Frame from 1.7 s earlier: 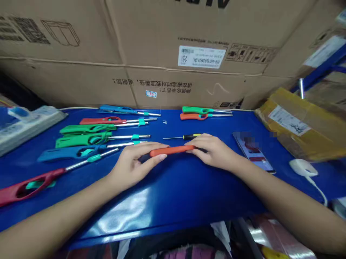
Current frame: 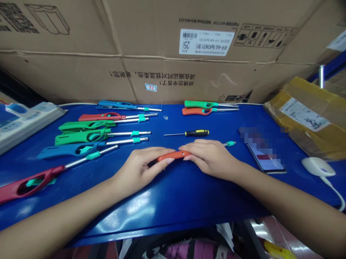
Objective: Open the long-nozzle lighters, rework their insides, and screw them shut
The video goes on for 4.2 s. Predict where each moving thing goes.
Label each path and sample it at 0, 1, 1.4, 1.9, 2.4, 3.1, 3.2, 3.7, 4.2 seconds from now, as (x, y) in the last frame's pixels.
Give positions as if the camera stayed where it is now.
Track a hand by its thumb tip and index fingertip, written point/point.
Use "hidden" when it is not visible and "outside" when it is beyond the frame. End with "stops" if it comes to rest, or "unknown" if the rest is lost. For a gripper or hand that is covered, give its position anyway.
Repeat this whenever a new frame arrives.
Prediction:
orange long-nozzle lighter: (183, 154) (186, 153) (184, 149) (185, 151) (187, 152) (187, 152) (187, 152) (190, 154) (195, 161)
black and yellow screwdriver: (190, 133) (190, 133) (190, 133) (188, 133) (191, 131) (188, 130) (188, 130) (193, 125) (197, 114)
tiny silver screw: hidden hidden hidden hidden hidden hidden hidden (165, 131) (166, 150)
left hand: (171, 160)/(179, 154) (171, 163)/(174, 149) (167, 156)/(167, 145) (167, 159)/(168, 148) (167, 161)/(169, 151) (165, 161)/(170, 150) (165, 161)/(170, 150) (171, 167)/(174, 154) (177, 175)/(177, 154)
right hand: (184, 156)/(179, 153) (185, 154)/(187, 153) (187, 158)/(188, 146) (192, 143)/(190, 139) (197, 135)/(193, 132) (195, 135)/(191, 132) (195, 135)/(191, 132) (201, 122)/(200, 121) (218, 70)/(203, 99)

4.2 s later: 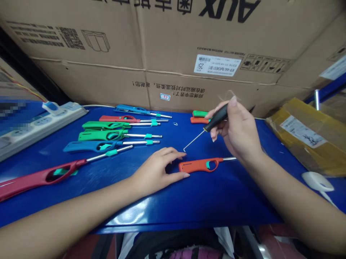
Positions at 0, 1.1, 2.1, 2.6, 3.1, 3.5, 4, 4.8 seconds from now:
orange long-nozzle lighter: (204, 165) (204, 165) (203, 165) (203, 165) (203, 165) (202, 165) (196, 168) (202, 165)
black and yellow screwdriver: (213, 122) (205, 137) (202, 146) (202, 146) (200, 147) (199, 147) (191, 147) (192, 146)
tiny silver screw: (185, 150) (180, 158) (181, 161) (181, 162) (181, 163) (181, 162) hidden hidden
left hand: (188, 175)/(189, 157) (181, 160)/(182, 162) (184, 175)/(189, 161) (185, 175)/(188, 162) (185, 174)/(189, 163) (183, 174)/(188, 164) (183, 174)/(186, 168) (184, 174)/(190, 167)
right hand: (234, 93)/(218, 111) (224, 115)/(210, 127) (207, 142)/(203, 139) (206, 142)/(203, 141) (202, 143)/(201, 143) (197, 148)/(202, 124) (183, 155)/(182, 146) (197, 148)/(188, 150)

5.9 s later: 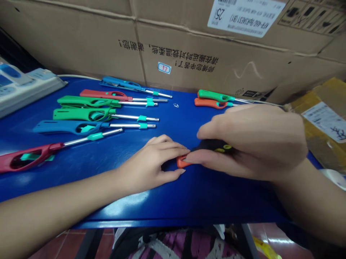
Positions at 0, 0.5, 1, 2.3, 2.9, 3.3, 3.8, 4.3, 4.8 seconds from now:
orange long-nozzle lighter: (184, 161) (195, 160) (203, 157) (205, 156) (184, 160) (205, 157) (184, 159) (201, 158) (206, 156)
black and yellow screwdriver: (208, 145) (206, 147) (204, 140) (202, 138) (207, 142) (210, 133) (205, 145) (204, 141) (205, 137)
right hand: (189, 151)/(196, 150) (201, 153)/(206, 151) (207, 143)/(180, 123) (209, 142)/(182, 123) (193, 149)/(200, 138) (192, 138)/(199, 126) (196, 157)/(198, 140) (207, 153)/(187, 142) (208, 146)/(190, 139)

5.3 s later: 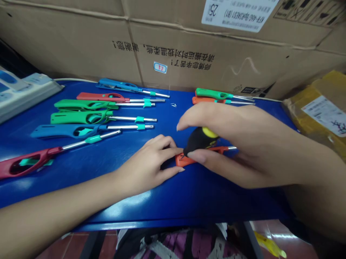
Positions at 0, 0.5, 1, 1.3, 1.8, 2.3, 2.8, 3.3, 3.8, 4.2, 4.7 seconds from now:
orange long-nozzle lighter: (187, 160) (181, 160) (202, 158) (194, 158) (185, 157) (179, 134) (182, 138) (181, 144) (181, 146) (180, 144) (184, 145)
black and yellow screwdriver: (197, 142) (195, 156) (201, 129) (214, 111) (205, 130) stops
left hand: (184, 166)/(187, 154) (183, 168)/(186, 157) (182, 168)/(186, 157) (167, 169)/(171, 158) (178, 162)/(178, 154) (169, 144)/(167, 133) (174, 142)/(175, 144) (184, 146)/(169, 162) (183, 146)/(169, 166) (180, 150)/(172, 159) (178, 155)/(181, 147)
right hand: (194, 156)/(186, 144) (185, 174)/(188, 160) (183, 143)/(182, 118) (204, 105)/(226, 100) (205, 135)/(205, 132) (238, 136)/(234, 132) (222, 135)/(219, 136) (207, 145)/(203, 141) (206, 147)/(207, 146) (206, 145)/(204, 141) (210, 143)/(204, 142)

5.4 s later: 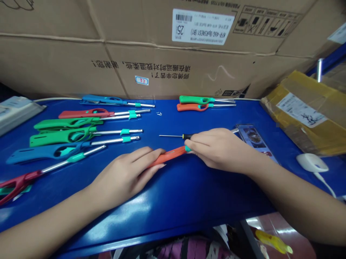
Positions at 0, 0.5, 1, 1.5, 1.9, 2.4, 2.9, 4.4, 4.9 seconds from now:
orange long-nozzle lighter: (169, 155) (172, 157) (169, 157) (170, 152) (170, 154) (171, 152) (178, 132) (198, 113) (202, 113)
dark red long-nozzle lighter: (10, 187) (10, 187) (10, 187) (10, 187) (10, 187) (10, 187) (10, 187) (3, 193) (65, 179)
left hand: (160, 167)/(165, 157) (160, 166)/(168, 154) (163, 164)/(168, 148) (160, 162)/(158, 155) (156, 160)/(163, 153) (161, 160)/(164, 158) (151, 151)/(155, 135) (114, 149)/(120, 147) (140, 166)/(145, 166)
right hand: (192, 148)/(186, 146) (189, 155)/(182, 151) (184, 157)/(178, 149) (184, 158)/(186, 152) (183, 158)/(184, 152) (181, 155)/(180, 145) (180, 138)/(175, 128) (198, 120)/(196, 113) (186, 148)/(182, 146)

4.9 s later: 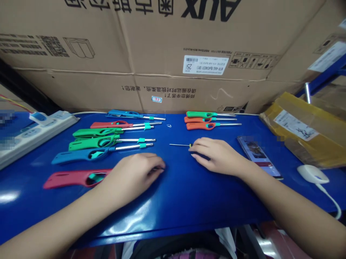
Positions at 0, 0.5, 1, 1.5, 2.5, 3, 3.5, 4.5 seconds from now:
dark red long-nozzle lighter: (93, 178) (104, 168) (165, 172) (183, 176) (183, 168) stops
left hand: (156, 168)/(159, 169) (156, 178)/(168, 165) (161, 180)/(171, 163) (164, 179)/(171, 172) (173, 168)/(174, 160) (173, 165)/(174, 166) (175, 165)/(178, 162) (176, 171)/(182, 168)
right hand: (194, 155)/(190, 153) (187, 179)/(188, 172) (198, 172)/(197, 164) (199, 180)/(199, 170) (196, 164)/(198, 161) (192, 169)/(195, 165) (194, 165)/(188, 160) (194, 168)/(191, 165)

